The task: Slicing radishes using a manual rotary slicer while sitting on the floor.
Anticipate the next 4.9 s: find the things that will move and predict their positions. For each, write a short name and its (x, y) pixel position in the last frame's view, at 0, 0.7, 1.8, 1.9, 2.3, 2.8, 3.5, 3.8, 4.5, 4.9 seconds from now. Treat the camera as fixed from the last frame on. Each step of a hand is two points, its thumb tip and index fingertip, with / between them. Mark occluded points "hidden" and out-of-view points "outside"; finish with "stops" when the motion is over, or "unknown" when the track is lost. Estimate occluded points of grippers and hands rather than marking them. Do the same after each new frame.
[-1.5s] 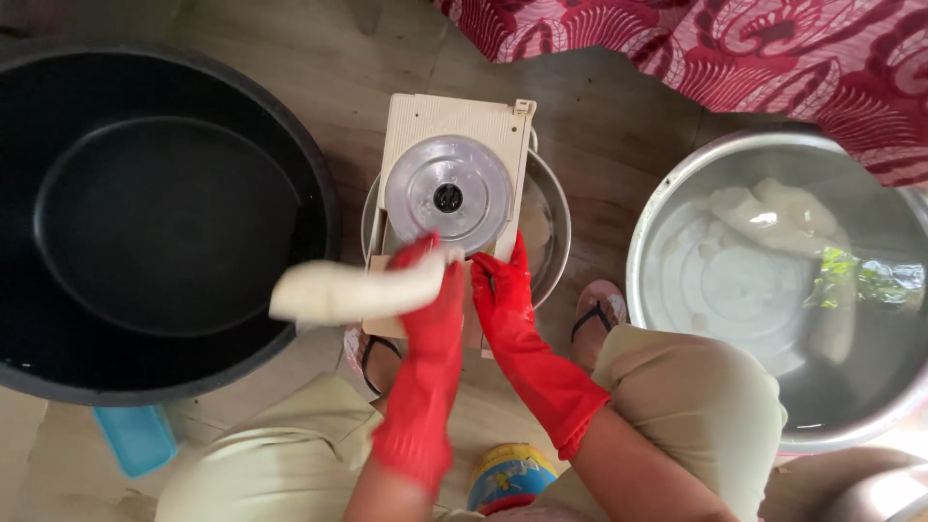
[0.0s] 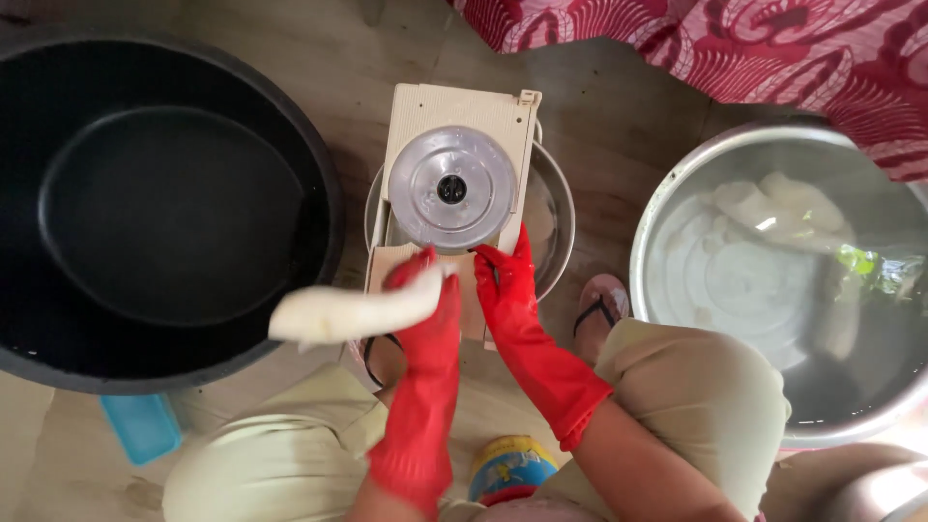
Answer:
peeled white radish: (358, 312) (363, 269) (367, 263) (365, 321) (363, 254) (363, 266) (361, 294) (356, 281) (358, 267) (357, 304)
left hand: (461, 272)/(439, 261) (472, 233)/(438, 226) (463, 255)/(447, 229) (463, 291)/(432, 269) (465, 236)/(438, 220) (464, 241)/(437, 227) (461, 259)/(434, 243) (464, 262)/(432, 245) (462, 238)/(432, 223) (456, 272)/(432, 258)
right hand: (481, 266)/(473, 247) (474, 272)/(469, 252) (474, 265)/(470, 247) (477, 266)/(467, 246) (474, 263)/(468, 246) (481, 266)/(472, 245) (482, 243)/(516, 217) (477, 266)/(467, 246) stops

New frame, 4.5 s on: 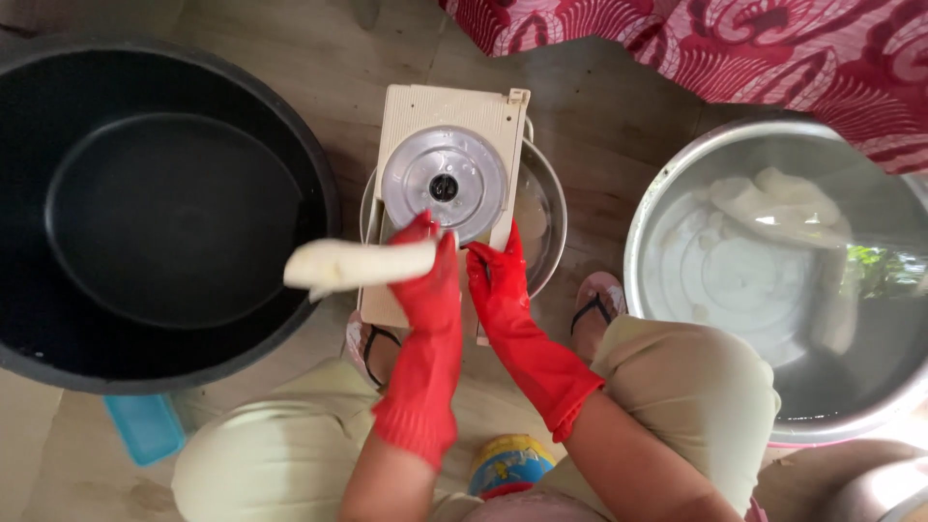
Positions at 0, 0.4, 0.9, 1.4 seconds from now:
peeled white radish: (360, 264) (358, 300) (359, 286) (363, 268)
left hand: (461, 236)/(432, 221) (455, 269)/(431, 255) (465, 253)/(438, 242) (465, 244)/(432, 229)

